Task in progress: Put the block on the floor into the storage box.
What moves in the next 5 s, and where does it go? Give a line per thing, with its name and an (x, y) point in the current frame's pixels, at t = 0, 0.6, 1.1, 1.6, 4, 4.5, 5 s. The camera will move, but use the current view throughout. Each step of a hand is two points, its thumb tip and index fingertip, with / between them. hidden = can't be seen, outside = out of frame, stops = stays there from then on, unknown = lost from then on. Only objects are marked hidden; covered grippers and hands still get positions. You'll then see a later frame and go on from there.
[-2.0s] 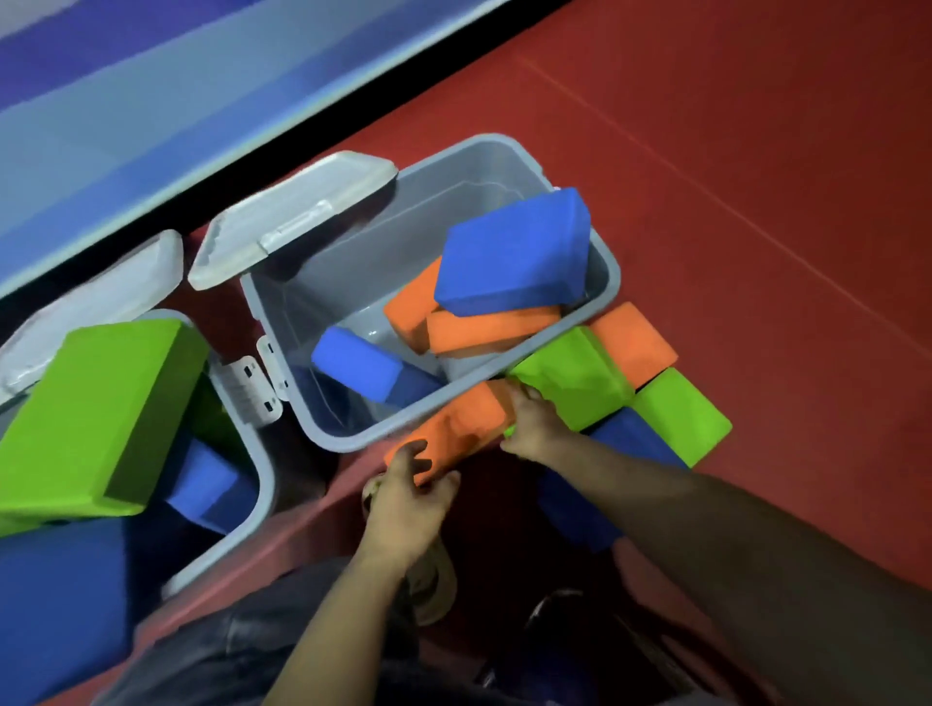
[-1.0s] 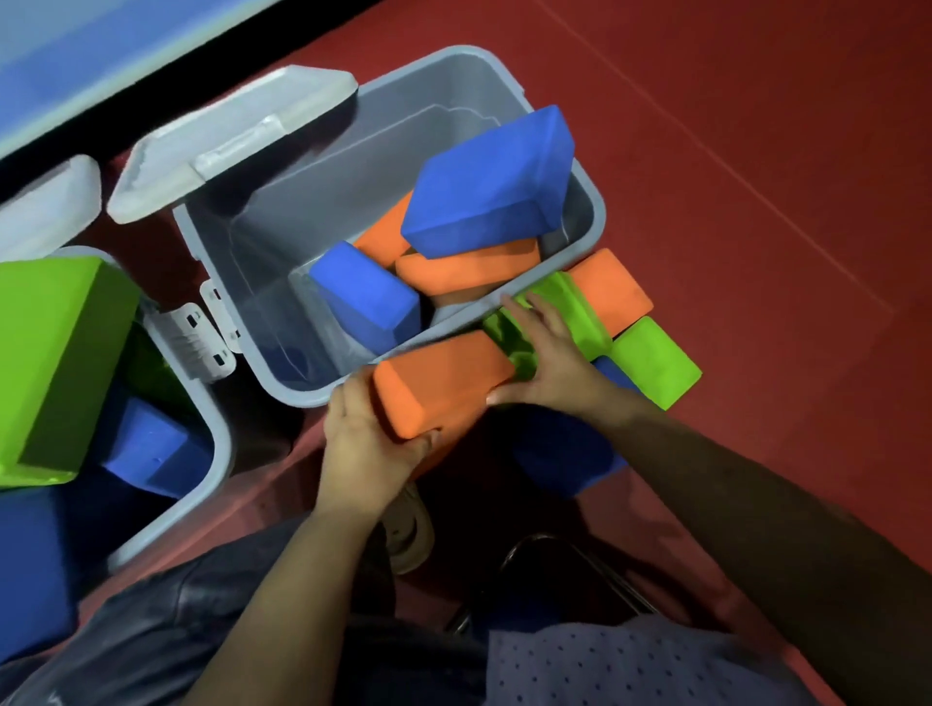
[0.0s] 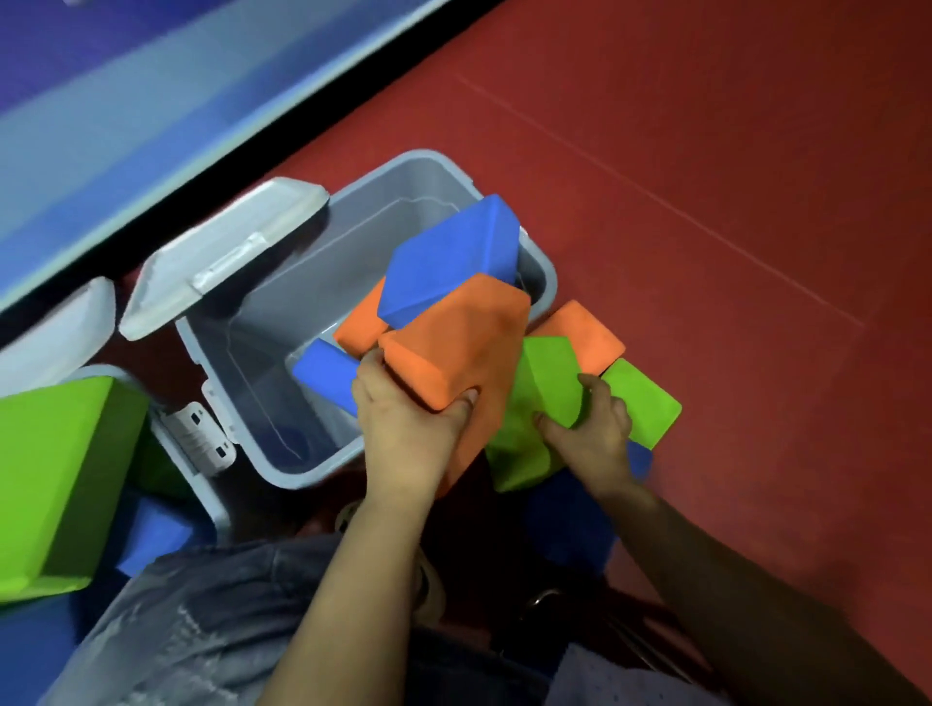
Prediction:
orange foam block: (459, 357) (244, 253) (296, 312) stops
green foam block: (536, 408) (422, 272) (413, 245) stops
blue foam block: (582, 509) (582, 509) (582, 509) (582, 509) (489, 430) (508, 381) (282, 296)
blue foam block: hidden hidden hidden hidden hidden (560, 513) (553, 342)
left hand: (476, 393)/(391, 347) (283, 363)/(97, 364) (395, 391)/(346, 348) (663, 469)/(617, 428) (501, 446)/(452, 382) (542, 438)/(456, 351) (318, 374)/(98, 380)
right hand: (535, 416)/(582, 376) (423, 324)/(502, 249) (478, 394)/(515, 329) (676, 498)/(711, 487) unknown

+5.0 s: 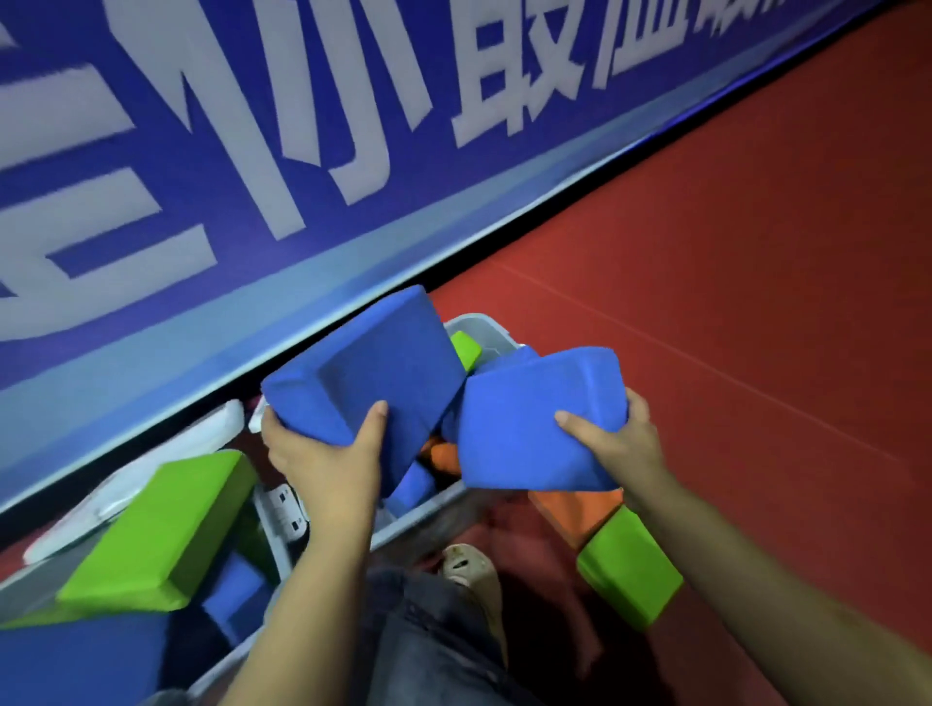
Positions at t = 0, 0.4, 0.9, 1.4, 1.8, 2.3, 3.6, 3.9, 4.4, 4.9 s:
blue foam block: (371, 381) (322, 438) (385, 469) (381, 454) (411, 456) stops
blue foam block: (542, 419) (446, 409) (457, 419) (470, 385) (480, 405) stops
orange foam block: (577, 509) (577, 509) (577, 509) (577, 509) (577, 509) (599, 444) (655, 320) (413, 264) (321, 386) (327, 433)
green foam block: (629, 566) (629, 566) (629, 566) (629, 566) (629, 566) (642, 492) (713, 335) (585, 228) (383, 305) (371, 321)
left hand: (389, 401)/(280, 404) (339, 437)/(253, 444) (428, 472)/(399, 426) (479, 408)/(464, 384) (595, 512)/(588, 505) (577, 502)/(537, 470) (616, 415)/(579, 383) (419, 374)/(365, 346) (344, 476)/(294, 435) (367, 514)/(327, 466)
right hand: (554, 417)/(605, 391) (444, 398)/(482, 396) (456, 425)/(491, 376) (506, 384)/(528, 358) (652, 547)/(681, 580) (613, 576)/(643, 603) (652, 444)/(726, 434) (577, 338)/(654, 270) (454, 339)/(424, 286) (409, 367)/(393, 339)

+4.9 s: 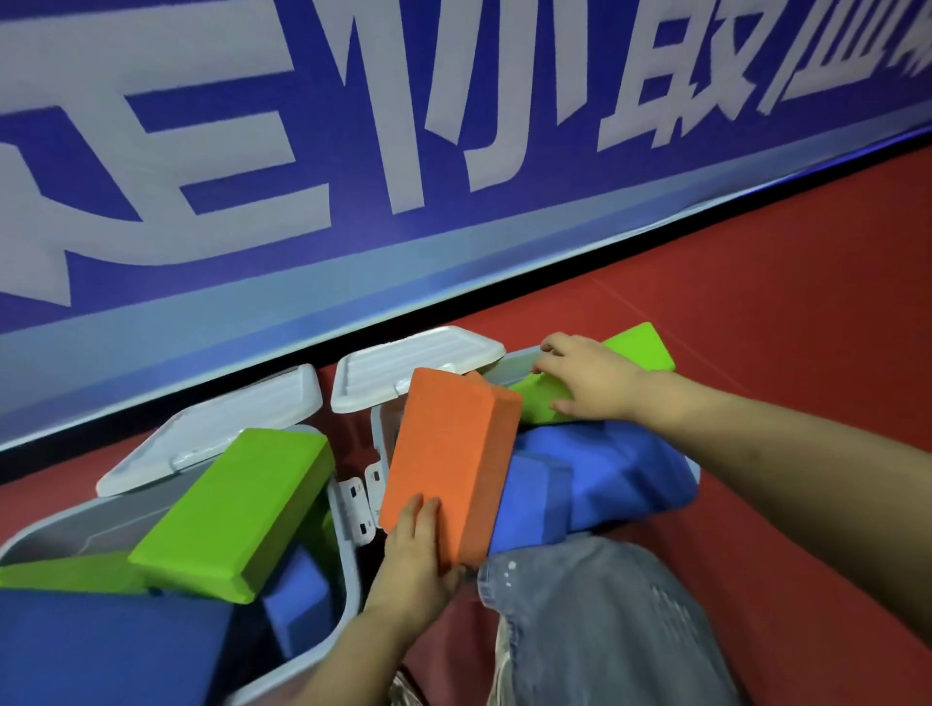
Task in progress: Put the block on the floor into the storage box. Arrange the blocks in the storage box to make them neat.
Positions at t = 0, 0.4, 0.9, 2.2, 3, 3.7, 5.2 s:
orange foam block: (451, 463) (435, 476) (432, 480) (396, 495) stops
green foam block: (597, 371) (588, 391) (589, 364) (589, 364) hidden hidden hidden
gray plastic storage box: (182, 582) (182, 582) (182, 582) (173, 648) outside outside outside
large blue foam block: (114, 648) (114, 648) (114, 648) (114, 648) (56, 674) (266, 546) (270, 595)
green foam block: (73, 574) (73, 574) (73, 574) (73, 574) (73, 574) (73, 574) outside
left hand: (470, 564)/(430, 491) (477, 535)/(404, 489) (421, 570)/(361, 529) outside outside outside outside
right hand: (551, 404)/(535, 365) (543, 439)/(536, 380) (420, 550)/(429, 474) outside/(307, 698) outside/(42, 600) (211, 552)/(246, 542) outside

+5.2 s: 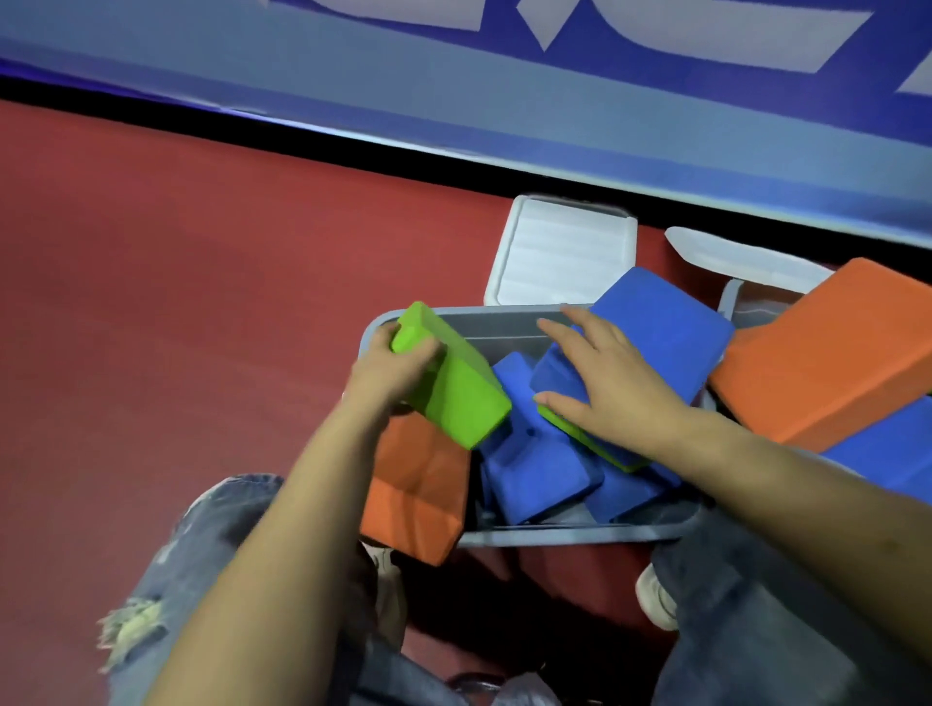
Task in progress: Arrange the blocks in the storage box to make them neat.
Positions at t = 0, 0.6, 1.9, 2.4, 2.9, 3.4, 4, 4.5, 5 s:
green foam block: (451, 374) (473, 292) (491, 295) (492, 250) (481, 287) stops
orange foam block: (417, 488) (397, 482) (406, 463) (404, 481) stops
orange foam block: hidden (419, 384) (419, 384) (423, 386) (421, 406) (418, 409) (424, 398) stops
left hand: (438, 340)/(405, 323) (380, 407)/(323, 399) (437, 417)/(400, 391) (421, 363)/(409, 373) (438, 387)/(411, 359) (445, 374)/(419, 362) (439, 375)/(400, 359) (445, 375)/(408, 356) (443, 359)/(416, 357)
right hand: (532, 395)/(540, 313) (475, 348)/(500, 247) (502, 338)/(554, 253) (483, 283)/(530, 208) (490, 320)/(497, 231) (501, 314)/(497, 226) (515, 309)/(506, 229) (520, 315)/(505, 241) (509, 316)/(500, 241)

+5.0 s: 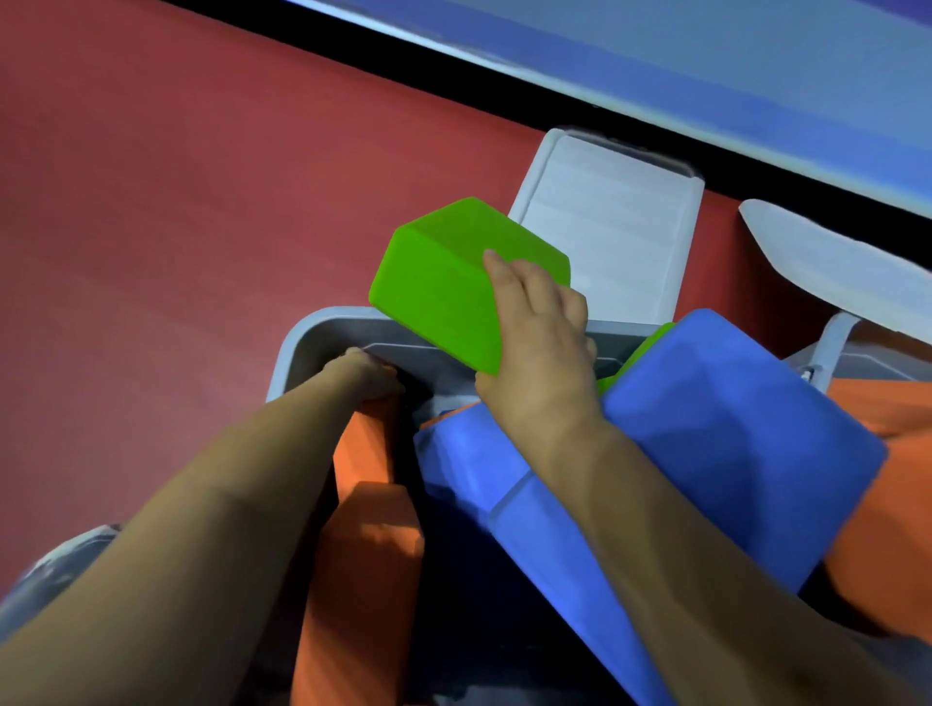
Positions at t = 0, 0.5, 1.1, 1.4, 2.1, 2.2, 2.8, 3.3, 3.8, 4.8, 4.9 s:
green foam block: (459, 280) (469, 261) (494, 256) (455, 345) (499, 605) (485, 588) (474, 578) (431, 593) (340, 559) (354, 556) (353, 555)
orange foam block: (360, 597) (360, 597) (360, 597) (377, 625) (337, 601) (329, 599) (333, 586) (306, 637) (294, 646) (270, 665) (270, 665)
orange foam block: (366, 437) (389, 387) (360, 433) (345, 430) stops
blue foam block: (469, 466) (469, 466) (469, 466) (469, 466) (469, 466) (469, 466) (469, 466) (469, 466) (469, 466) (469, 466) (502, 491)
left hand: (404, 376)/(371, 363) (412, 417)/(355, 367) (348, 431)/(332, 436) (418, 588)/(348, 498) (366, 573)/(346, 494) (375, 579)/(335, 494) (376, 571)/(332, 492) (343, 556)/(335, 532) (316, 584)/(255, 502) (353, 532)/(289, 427) (354, 533)/(291, 425)
right hand: (490, 368)/(490, 240) (478, 358)/(504, 238) (492, 358)/(567, 253) (468, 601)/(614, 353) outside/(605, 644) outside/(578, 600) outside/(568, 572) outside/(507, 572) outside/(377, 648) (539, 588)/(582, 566) (529, 589)/(585, 555)

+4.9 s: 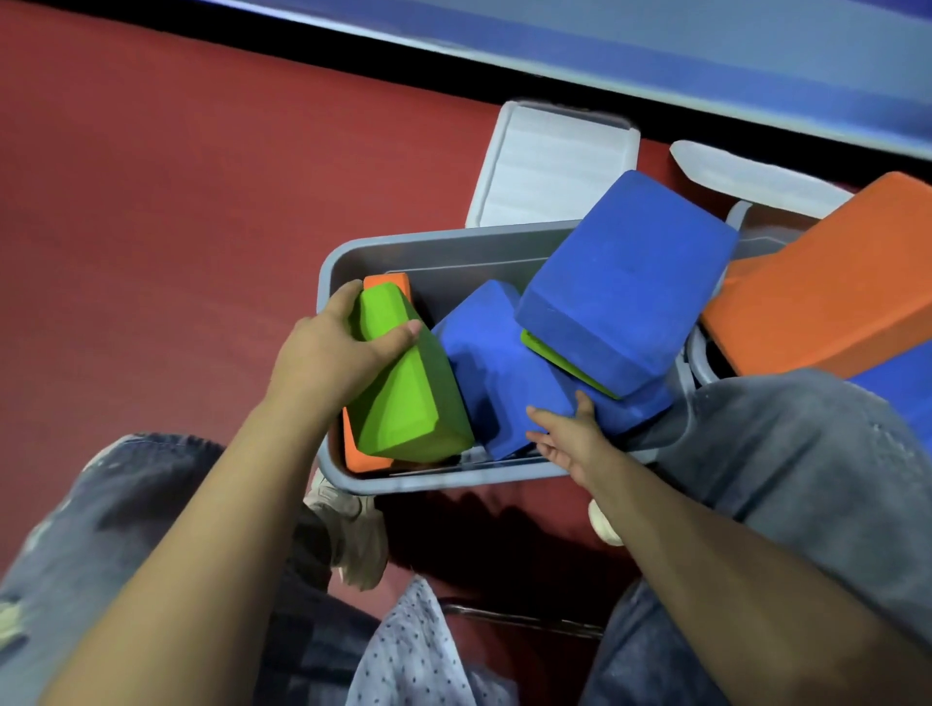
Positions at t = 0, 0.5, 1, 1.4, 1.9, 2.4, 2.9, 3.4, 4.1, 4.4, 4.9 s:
large blue foam block: (628, 282) (628, 282) (628, 282) (628, 282) (628, 282) (628, 282) (628, 282) (647, 269) (618, 267) (519, 204) (327, 335)
green foam block: (405, 376) (403, 374) (404, 388) (418, 397) (438, 424) (432, 421) stops
blue foam block: (502, 367) (484, 360) (446, 332) (458, 306) (436, 282) (424, 276) (447, 269) (445, 255) stops
green foam block: (568, 365) (568, 365) (568, 365) (568, 365) (568, 365) (568, 365) (568, 365) (568, 365) (660, 317) (641, 321) (467, 189)
left hand: (413, 319)/(358, 274) (409, 322)/(352, 275) (409, 348)/(349, 294) (428, 362)/(378, 302) (452, 389)/(405, 333) (450, 386)/(402, 333) (496, 310)/(463, 295) (542, 273)/(530, 283) (519, 273)/(523, 284) (420, 251)/(432, 255) (276, 353)/(281, 353)
right hand: (530, 412)/(569, 394) (497, 423)/(527, 382) (443, 358)/(457, 303) (421, 259)/(454, 221) (405, 243)/(431, 214) (474, 242)/(470, 201) (717, 271)/(728, 280) (673, 343)/(669, 360) (646, 329)/(662, 337) (674, 333)/(669, 336) (571, 213)/(550, 251)

